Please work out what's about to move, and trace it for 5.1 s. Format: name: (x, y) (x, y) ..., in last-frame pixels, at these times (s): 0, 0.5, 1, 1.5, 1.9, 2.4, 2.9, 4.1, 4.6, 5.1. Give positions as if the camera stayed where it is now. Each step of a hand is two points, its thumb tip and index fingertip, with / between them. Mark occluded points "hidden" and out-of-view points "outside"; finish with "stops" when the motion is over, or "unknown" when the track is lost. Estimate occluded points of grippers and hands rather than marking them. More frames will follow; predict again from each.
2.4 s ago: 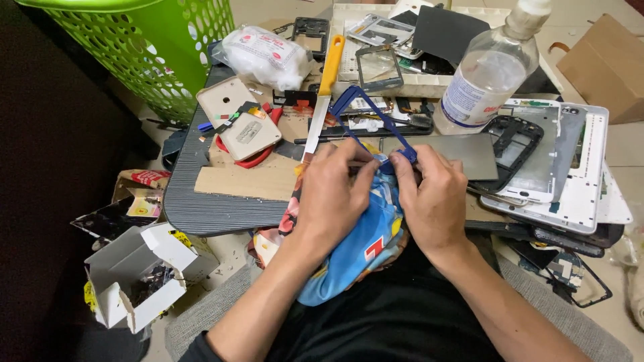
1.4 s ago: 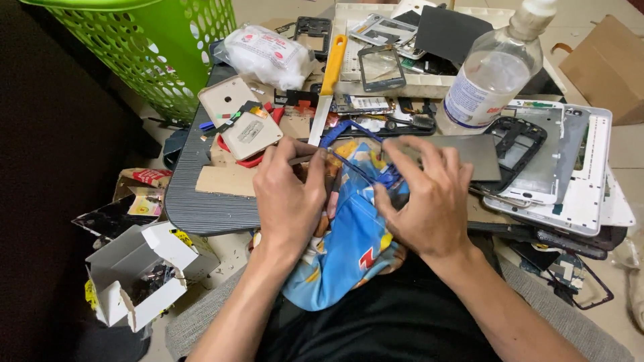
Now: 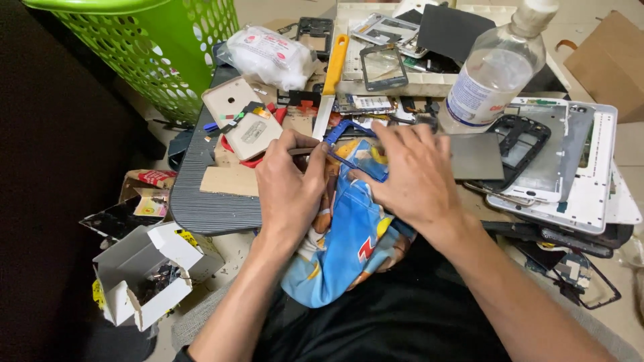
blue phone frame: (362, 151) (369, 152) (365, 169) (364, 172) (363, 173) (364, 172) (364, 173) (355, 172) (367, 176) (367, 176)
metal tweezers: (304, 151) (291, 141) (311, 152) (318, 155) (314, 151) (314, 147) (326, 163) (304, 152) (258, 150) hidden
left hand: (323, 150)/(315, 151) (312, 135)/(304, 135) (328, 154)/(321, 151) (332, 156)/(327, 154) (330, 154)/(324, 151) (330, 150)/(324, 148) (338, 162)/(334, 159) (324, 142)/(326, 149) (271, 128)/(290, 150) (271, 110)/(294, 134)
right hand: (350, 175)/(376, 121) (363, 170)/(390, 124) (351, 185)/(378, 147) (350, 185)/(374, 152) (350, 184)/(374, 152) (351, 183)/(375, 151) (351, 185)/(375, 151) (362, 141)/(364, 155) (293, 134)/(295, 122) (297, 79)/(307, 82)

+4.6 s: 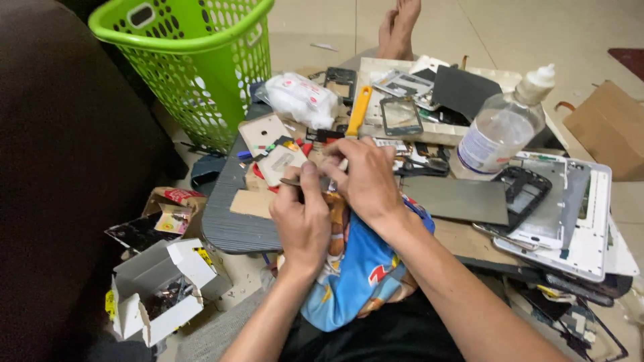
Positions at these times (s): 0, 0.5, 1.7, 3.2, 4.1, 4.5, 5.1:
metal tweezers: (296, 183) hidden hidden (296, 136) (331, 170) (339, 173) (347, 178)
plastic bag of cotton: (301, 100) (298, 100) (347, 93) (323, 96) (328, 102) stops
small cotton wad: hidden hidden hidden hidden (405, 180) (381, 178) (378, 189)
left hand: (310, 165)/(323, 185) (309, 150)/(325, 171) (371, 113)/(354, 127) (313, 116)/(315, 134) (347, 160)/(348, 171) (349, 167)/(354, 168) (362, 183)/(359, 174)
right hand: (322, 170)/(325, 159) (328, 122)/(335, 125) (376, 137)/(372, 150) (399, 152)/(393, 151) (400, 182)/(398, 179) (386, 183)/(380, 176) (374, 195)/(381, 194)

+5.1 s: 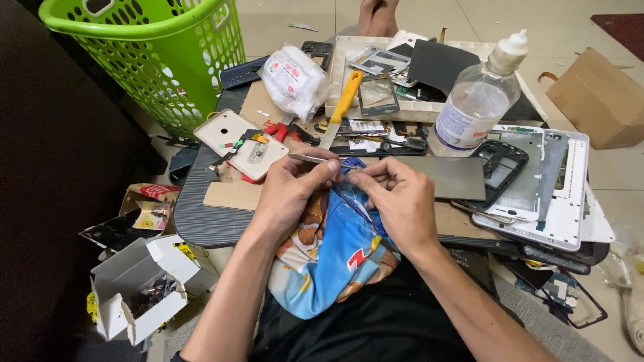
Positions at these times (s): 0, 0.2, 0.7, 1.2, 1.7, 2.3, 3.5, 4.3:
metal tweezers: (322, 161) (322, 162) (327, 165) (318, 161) (318, 163) (320, 161) (313, 157) (305, 154)
small cotton wad: (354, 171) (358, 174) (363, 178) (353, 171) (349, 173) (359, 165) (348, 160) (342, 154)
clear plastic bottle with white nozzle: (478, 104) (478, 104) (478, 104) (478, 104) (478, 104) (478, 104) (483, 97) (422, 126)
left hand: (336, 165)/(335, 156) (339, 168)/(336, 159) (347, 175)/(343, 167) (335, 165)/(336, 162) (339, 170)/(339, 163) (338, 165)/(335, 153) (329, 158)/(322, 157) (319, 153)/(313, 152)
right hand: (350, 177)/(358, 176) (351, 179)/(364, 173) (349, 182)/(376, 165) (348, 180)/(358, 168) (355, 176)/(351, 169) (358, 168)/(358, 170) (445, 112)/(529, 82) (414, 155)/(403, 99)

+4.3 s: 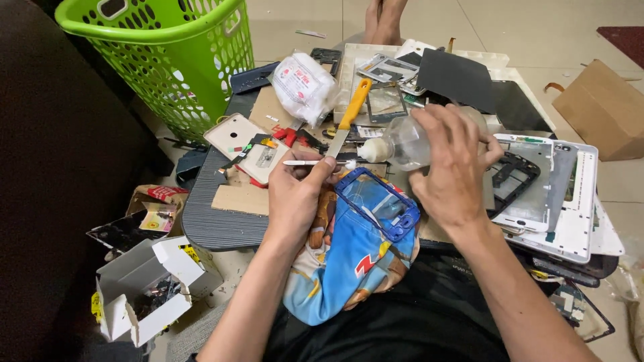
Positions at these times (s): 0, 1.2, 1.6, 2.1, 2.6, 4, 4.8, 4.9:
metal tweezers: (315, 163) (316, 165) (317, 165) (316, 164) (318, 165) (315, 170) (328, 187) (327, 191)
clear plastic bottle with white nozzle: (431, 139) (432, 139) (431, 139) (526, 86) (493, 108) (492, 117) stops
left hand: (328, 163)/(323, 161) (329, 165)/(323, 164) (330, 166)/(324, 163) (330, 166)/(324, 165) (331, 165)/(327, 165) (330, 171)/(324, 169) (338, 189)/(337, 185) (339, 193)/(336, 188)
right hand: (421, 167)/(413, 112) (437, 168)/(409, 118) (428, 167)/(413, 113) (489, 100)/(565, 61) (466, 116)/(519, 92) (375, 166)/(401, 132) (344, 203)/(371, 177) (346, 202)/(372, 177)

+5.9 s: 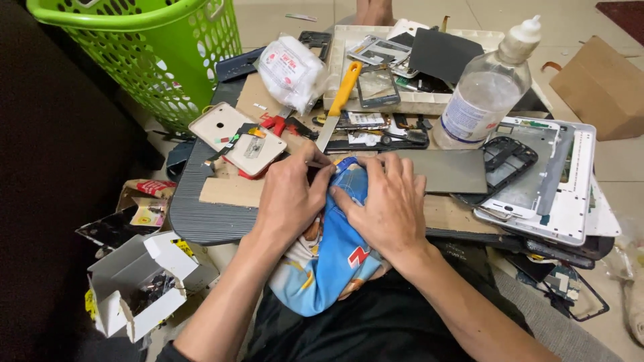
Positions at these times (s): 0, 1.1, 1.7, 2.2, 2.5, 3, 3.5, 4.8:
metal tweezers: (318, 165) (320, 169) (321, 174) (322, 178) (319, 171) (327, 174) (321, 171) (319, 160)
left hand: (330, 171)/(328, 165) (329, 175)/(328, 170) (335, 177)/(334, 182) (330, 180)/(330, 179) (326, 173)/(326, 174) (335, 173)/(331, 176) (330, 173)/(329, 173) (330, 164)/(327, 159)

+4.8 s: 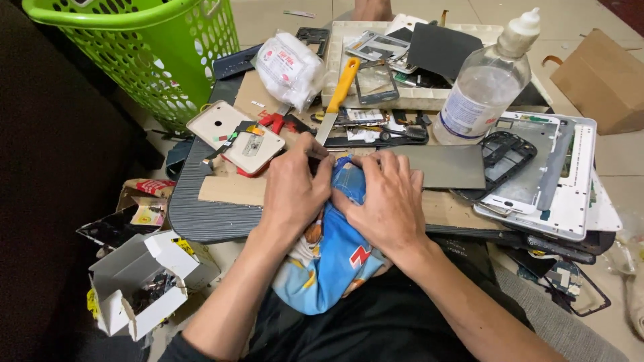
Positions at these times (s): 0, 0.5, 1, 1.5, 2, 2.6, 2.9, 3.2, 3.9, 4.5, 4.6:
blue phone frame: (353, 182) (353, 182) (353, 181) (353, 182) (354, 181) (363, 168) (367, 177) (368, 176) (370, 173) (363, 167) (363, 167)
metal tweezers: (317, 158) (321, 160) (322, 159) (324, 164) (324, 163) (310, 148) (309, 149) (326, 137) (309, 127) (324, 156) (324, 155)
left hand: (329, 161)/(326, 156) (331, 165)/(331, 161) (334, 163)/(332, 158) (336, 167)/(333, 164) (335, 165)/(334, 162) (328, 148)/(326, 143) (323, 150)/(319, 142) (332, 140)/(329, 134) (329, 127)/(319, 126) (348, 161)/(337, 154) (346, 160)/(336, 153)
right hand: (334, 192)/(355, 163) (334, 194)/(354, 165) (334, 192)/(354, 163) (334, 192)/(354, 164) (332, 192)/(353, 163) (350, 162)/(375, 137) (359, 196)/(388, 156) (358, 196)/(389, 154) (362, 177)/(384, 146) (361, 169)/(355, 158) (361, 166)/(356, 156)

